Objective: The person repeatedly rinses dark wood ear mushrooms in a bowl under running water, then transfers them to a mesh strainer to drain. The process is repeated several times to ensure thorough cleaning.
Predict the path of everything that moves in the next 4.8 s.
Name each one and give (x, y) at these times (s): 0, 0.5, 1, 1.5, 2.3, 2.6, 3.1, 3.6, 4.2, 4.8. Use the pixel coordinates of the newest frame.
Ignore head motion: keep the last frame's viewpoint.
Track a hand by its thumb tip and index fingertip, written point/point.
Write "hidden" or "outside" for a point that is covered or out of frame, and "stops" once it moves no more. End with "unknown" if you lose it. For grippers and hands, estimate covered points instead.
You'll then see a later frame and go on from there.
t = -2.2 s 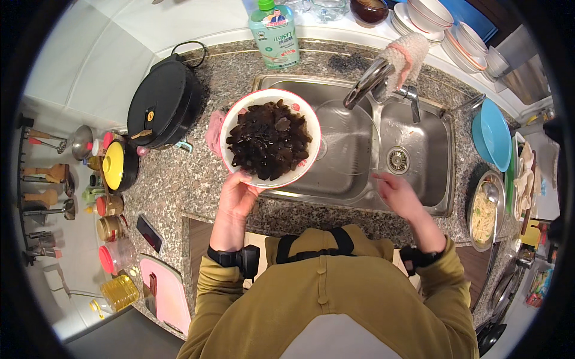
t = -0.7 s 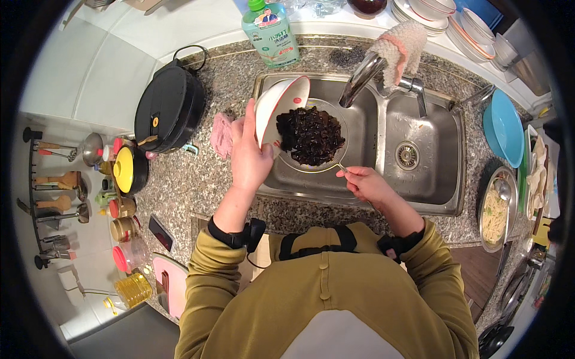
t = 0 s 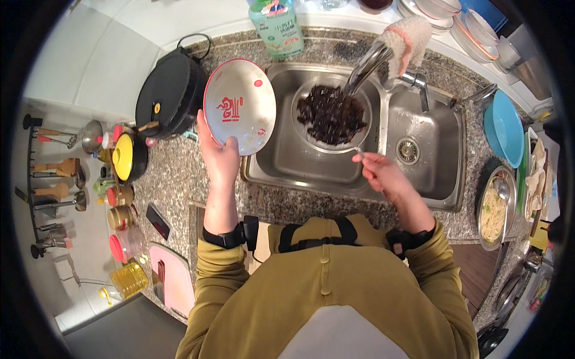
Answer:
white bowl with red rim: (240, 108) (263, 125) (301, 120) (296, 125) (285, 129) (298, 128) (313, 124) (316, 122) (315, 112) (315, 115)
dark wood ear mushrooms: (332, 115) (347, 99) (306, 113) (297, 126) (287, 130) (301, 129) (315, 125) (318, 123) (317, 113) (317, 117)
wire mesh strainer: (332, 117) (347, 100) (307, 104) (309, 106) (360, 99) (366, 97) (355, 110) (360, 131) (360, 131) (414, 144)
left hand: (228, 141)/(206, 107) (253, 151)/(246, 130) (287, 145)/(285, 126) (280, 153)/(284, 141) (269, 161)/(272, 145) (280, 160)/(285, 145) (289, 156)/(295, 142) (291, 155)/(296, 139) (293, 146)/(300, 129) (296, 147)/(301, 133)
right hand: (364, 159)/(354, 160) (377, 147)/(366, 147) (357, 143)/(356, 133) (369, 150)/(366, 133) (404, 129)/(404, 126) (410, 119)/(408, 116) (388, 130)/(385, 121) (388, 150)/(381, 140) (388, 153)/(382, 144) (436, 180)/(437, 175)

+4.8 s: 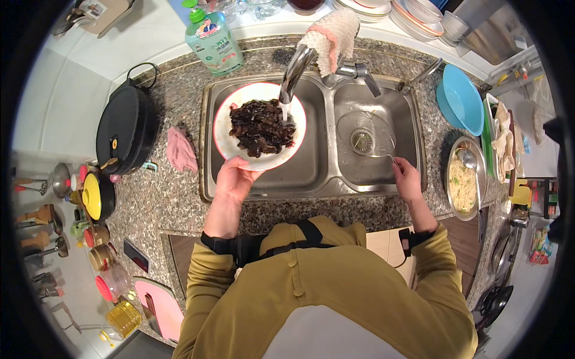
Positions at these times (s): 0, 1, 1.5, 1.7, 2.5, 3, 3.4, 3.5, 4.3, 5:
white bowl with red rim: (260, 127) (289, 131) (285, 130) (280, 129) (281, 131) (279, 129) (275, 129) (275, 130) (271, 132) (263, 132)
dark wood ear mushrooms: (261, 127) (277, 135) (273, 140) (278, 136) (271, 140) (262, 133) (266, 125) (267, 130) (267, 140) (258, 139)
wire mesh strainer: (366, 135) (358, 125) stops
left hand: (246, 161)/(250, 145) (271, 159)/(275, 145) (267, 160)/(268, 143) (264, 159)/(269, 145) (263, 160)/(264, 142) (258, 159)/(261, 141) (256, 161)/(256, 140) (256, 162)/(257, 141) (249, 164)/(251, 144) (244, 163)/(248, 147)
right hand: (395, 165)/(396, 160) (281, 148)/(276, 123) (280, 146)/(268, 132) (290, 150)/(270, 127) (270, 138)/(257, 125) (275, 139)/(265, 122) (269, 149)/(249, 129) (268, 143)/(252, 129) (252, 129)/(260, 119) (281, 152)/(251, 126)

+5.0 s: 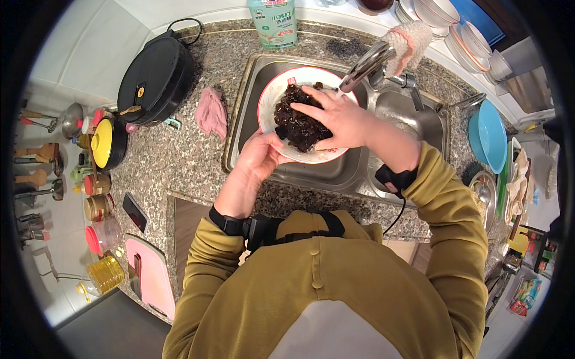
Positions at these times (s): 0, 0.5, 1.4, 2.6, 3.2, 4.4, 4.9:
left hand: (281, 141)/(287, 126) (280, 144)/(284, 123) (279, 144)/(280, 138) (287, 141)/(290, 125) (286, 142)/(289, 123) (284, 140)/(287, 124) (278, 143)/(282, 132)
right hand: (320, 139)/(297, 105) (297, 141)/(289, 108) (309, 122)/(299, 103) (311, 124)/(304, 102) (312, 120)/(300, 104) (311, 133)/(298, 110) (310, 128)/(296, 115)

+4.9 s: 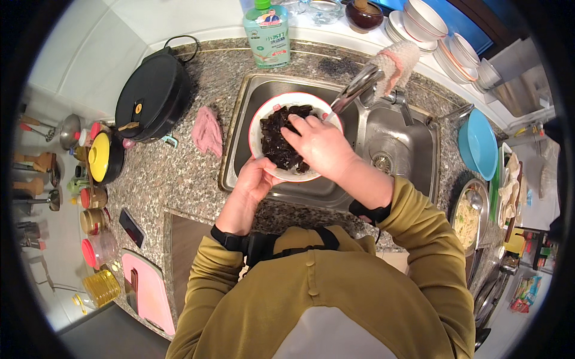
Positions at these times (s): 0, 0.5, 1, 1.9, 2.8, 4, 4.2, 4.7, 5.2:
white bowl with red rim: (296, 137) (296, 138) (290, 138) (267, 141) (259, 128) (266, 110) (226, 110) (174, 171) (178, 171)
dark wood ear mushrooms: (285, 138) (290, 135) (291, 138) (267, 142) (288, 140) (295, 138) (297, 135) (315, 124) (300, 132)
wire mesh strainer: (388, 155) (388, 155) (388, 155) (399, 165) (293, 141) (298, 138) (299, 136) (317, 127) (302, 135)
left hand: (273, 162)/(276, 151) (274, 163)/(280, 154) (266, 167)/(271, 157) (245, 171)/(250, 160) (243, 152)/(238, 116) (236, 148)/(218, 107) (217, 148)/(203, 125) (176, 198)/(172, 188) (176, 197)/(180, 192)
right hand: (303, 148)/(290, 135) (309, 151)/(308, 146) (397, 128)/(410, 120) (430, 202)/(429, 188) (320, 174)/(312, 176) (327, 173)/(318, 174) (330, 173)/(321, 174) (349, 165)/(339, 165) (335, 170)/(325, 170)

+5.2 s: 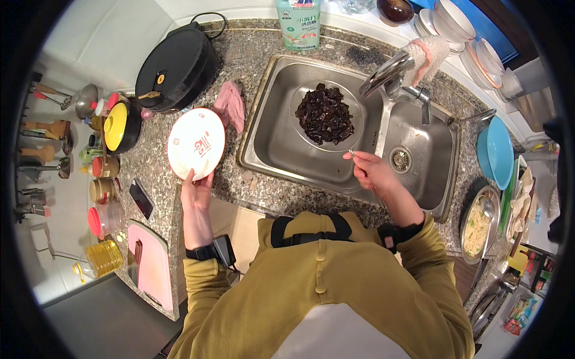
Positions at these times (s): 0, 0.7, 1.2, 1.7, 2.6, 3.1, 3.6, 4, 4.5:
dark wood ear mushrooms: (324, 115) (338, 104) (342, 114) (343, 110) (342, 101) (342, 111) (339, 110) (345, 105) (333, 107)
wire mesh strainer: (327, 117) (338, 108) (338, 115) (342, 111) (341, 101) (343, 113) (338, 112) (338, 107) (332, 109)
left hand: (191, 170)/(195, 165) (210, 179)/(208, 170) (218, 175)/(215, 165) (218, 173)/(215, 164) (215, 210)/(212, 200) (204, 217)/(202, 206) (192, 222)/(191, 212) stops
right hand: (356, 156)/(346, 156) (361, 153)/(351, 151) (359, 157)/(351, 156) (363, 152)/(355, 150) (362, 146)/(353, 144) (358, 157)/(351, 154) (350, 155)/(343, 151) stops

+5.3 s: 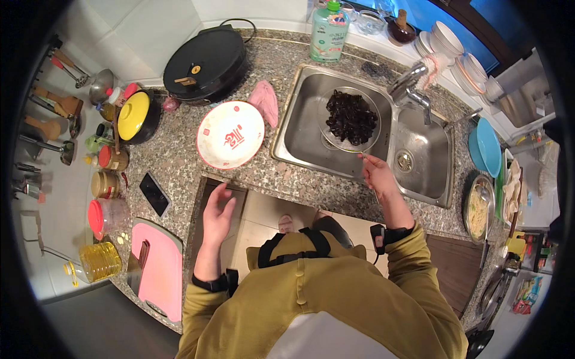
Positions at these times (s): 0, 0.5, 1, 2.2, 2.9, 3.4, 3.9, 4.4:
dark wood ear mushrooms: (351, 118) (403, 148) (443, 178) (378, 131) (364, 119) (352, 114) (371, 106) (368, 117)
wire mesh strainer: (349, 120) (402, 150) (442, 179) (370, 130) (363, 119) (359, 111) (370, 104) (366, 111)
left hand: (234, 200)/(226, 184) (335, 120)/(338, 119) (427, 121)/(419, 118) (388, 138)/(393, 113) (376, 135)/(371, 116) (363, 120)/(365, 111) (377, 117)/(378, 92) (367, 117)/(372, 101)
right hand: (365, 159)/(358, 157) (417, 193)/(409, 190) (441, 218)/(436, 213) (388, 170)/(381, 167) (383, 157)/(375, 155) (380, 151)/(371, 150) (387, 143)/(377, 141) (383, 150)/(374, 148)

